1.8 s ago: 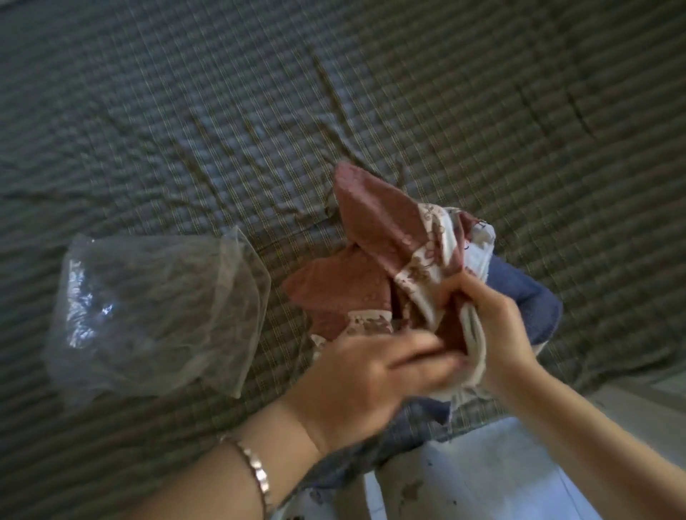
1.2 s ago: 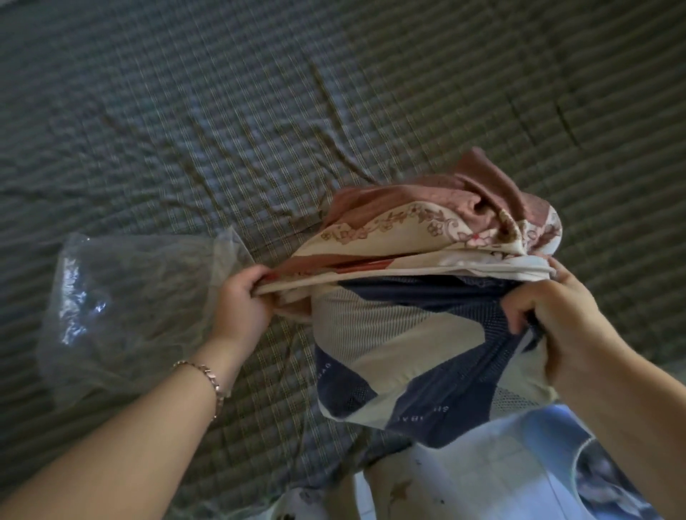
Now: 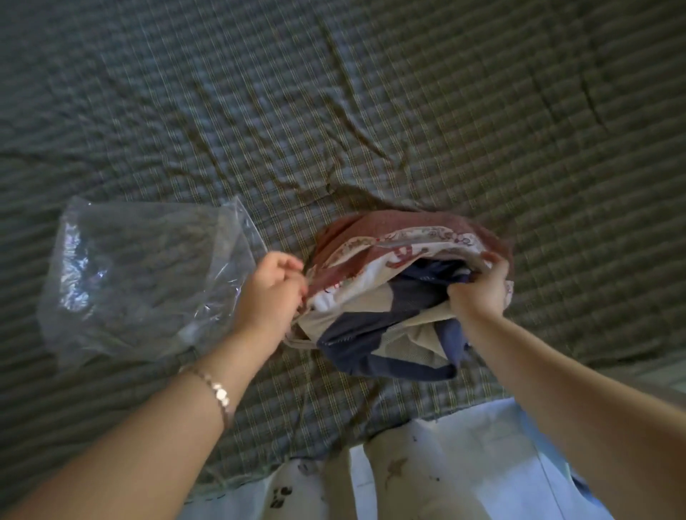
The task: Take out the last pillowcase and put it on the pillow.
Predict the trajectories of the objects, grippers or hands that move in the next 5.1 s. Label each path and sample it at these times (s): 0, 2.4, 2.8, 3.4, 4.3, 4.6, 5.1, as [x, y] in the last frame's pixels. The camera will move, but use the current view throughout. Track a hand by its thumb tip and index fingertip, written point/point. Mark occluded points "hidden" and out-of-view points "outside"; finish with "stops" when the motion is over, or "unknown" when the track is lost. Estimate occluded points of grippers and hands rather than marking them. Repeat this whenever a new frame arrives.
pink and white floral pillowcase: [397, 249] hidden [379, 208] [383, 230] [348, 334] [357, 323] [365, 349]
navy and grey patterned pillow: [397, 316] hidden [378, 265] [369, 295] [357, 412] [366, 390] [365, 422]

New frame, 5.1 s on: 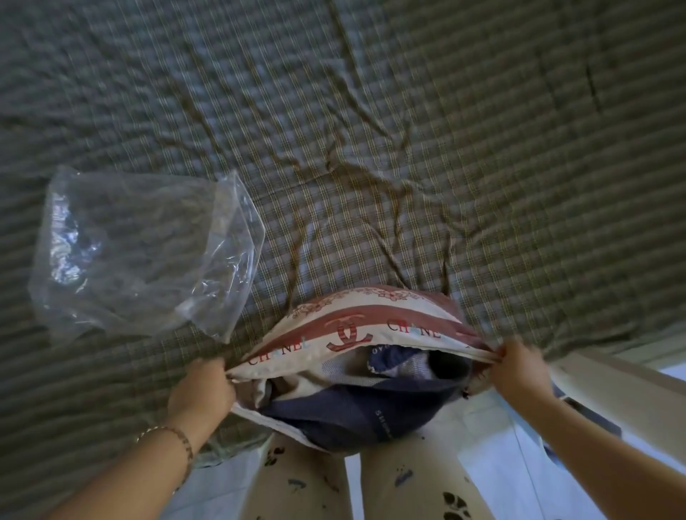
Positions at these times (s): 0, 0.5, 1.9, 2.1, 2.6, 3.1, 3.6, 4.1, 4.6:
pink and white floral pillowcase: [364, 327] [358, 303] [339, 282] [323, 285] [327, 300] [324, 300] [328, 284] [344, 283] [359, 280]
navy and grey patterned pillow: [364, 395] [358, 321] [380, 279] [341, 298] [329, 305] stops
left hand: [235, 387]/[232, 380] [175, 323]/[188, 323] [409, 316]/[408, 305] [279, 347]/[260, 303] [197, 291]/[203, 307] [202, 313]/[195, 309] [429, 321]/[416, 309] [439, 318]/[413, 285] [410, 322]/[405, 306]
right hand: [497, 367]/[494, 365] [539, 273]/[527, 275] [442, 242]/[444, 238] [400, 258]/[396, 242] [240, 323]/[244, 318] [258, 317]/[258, 315] [430, 310]/[425, 310] [432, 285]/[434, 309] [422, 321]/[413, 315]

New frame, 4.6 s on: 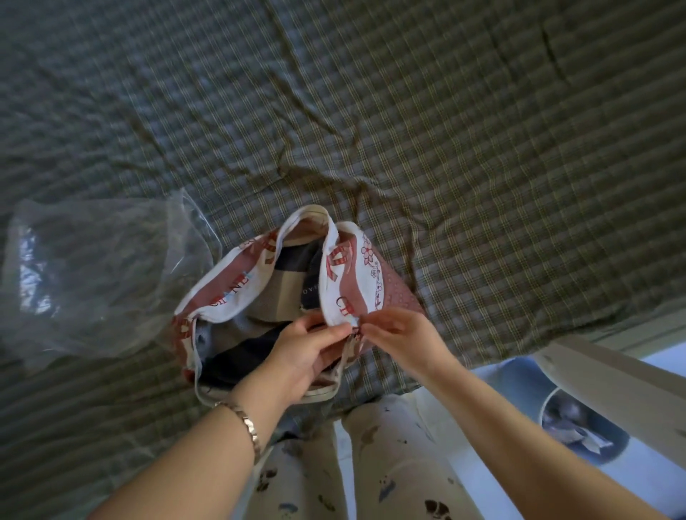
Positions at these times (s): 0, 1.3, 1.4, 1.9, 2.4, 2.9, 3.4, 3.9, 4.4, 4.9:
pink and white floral pillowcase: [295, 289] [288, 296] [289, 296] [290, 299] [290, 291] [263, 288] [278, 299] [286, 290] [277, 304] outside
navy and grey patterned pillow: [268, 316] [268, 316] [268, 316] [268, 316] [268, 316] [211, 273] hidden hidden hidden hidden
left hand: [351, 328]/[348, 312] [401, 334]/[404, 332] [408, 343]/[410, 336] [407, 335]/[396, 345] [323, 329]/[334, 324] [301, 281]/[292, 303] [143, 247]/[136, 256] [154, 238]/[138, 207] [166, 284]/[176, 278] outside/[67, 433]
right hand: [361, 327]/[355, 321] [409, 333]/[407, 334] [404, 330]/[398, 332] [407, 335]/[400, 336] [324, 319]/[334, 302] [310, 275]/[331, 318] [380, 301]/[394, 318] [278, 335]/[304, 299] [273, 286]/[291, 303] outside/[6, 513]

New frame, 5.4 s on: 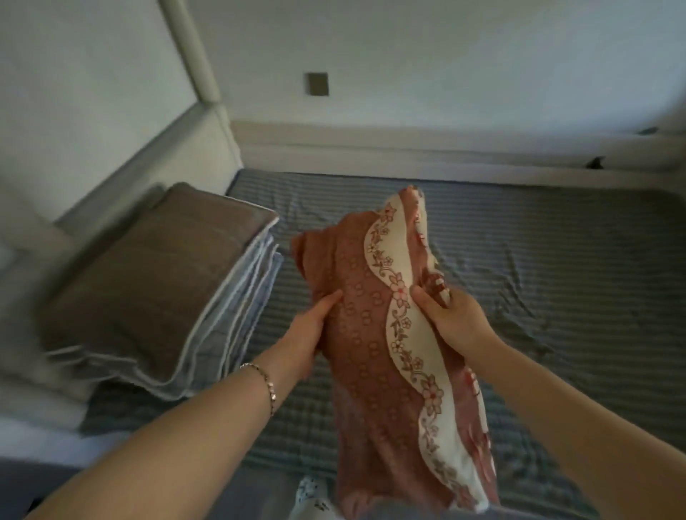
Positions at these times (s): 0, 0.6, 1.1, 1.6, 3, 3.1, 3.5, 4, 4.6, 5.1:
pink and white floral pillowcase: [397, 354] [130, 266] [129, 231] [119, 244] [155, 260] [163, 265] [181, 262] [163, 264] [129, 257] [118, 246]
left hand: [350, 287]/[345, 295] [80, 163]/[88, 174] [76, 228]/[75, 238] [69, 264]/[63, 277] [151, 181]/[154, 181] [161, 178]/[162, 180] [146, 168]/[152, 176] [155, 194]/[160, 181] [125, 208]/[123, 191] [109, 273]/[129, 257]
right hand: [408, 285]/[414, 308] [158, 200]/[154, 219] [119, 239]/[151, 259] [159, 308]/[168, 312] [180, 274]/[181, 275] [186, 271]/[189, 271] [213, 203]/[221, 217] [167, 202]/[187, 197] [115, 219]/[141, 205] [124, 282]/[150, 268]

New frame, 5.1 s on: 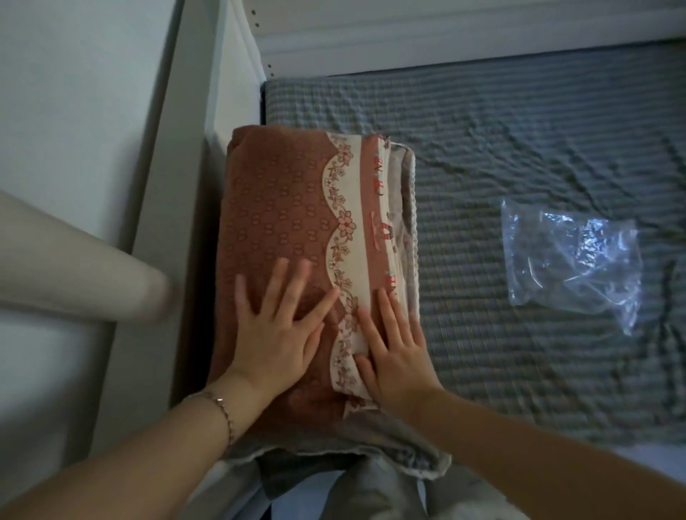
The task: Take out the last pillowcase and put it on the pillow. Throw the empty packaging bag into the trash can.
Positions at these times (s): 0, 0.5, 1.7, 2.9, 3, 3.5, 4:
pink and white floral pillowcase: [300, 273] [315, 273] [390, 258] hidden hidden hidden hidden
clear plastic packaging bag: [571, 261] [571, 261] [571, 261] outside outside outside outside
left hand: [321, 328]/[327, 289] [370, 406]/[381, 393] [585, 339]/[575, 336] outside outside outside outside
right hand: [357, 339]/[364, 298] [485, 398]/[479, 396] [640, 336]/[627, 340] outside outside outside outside

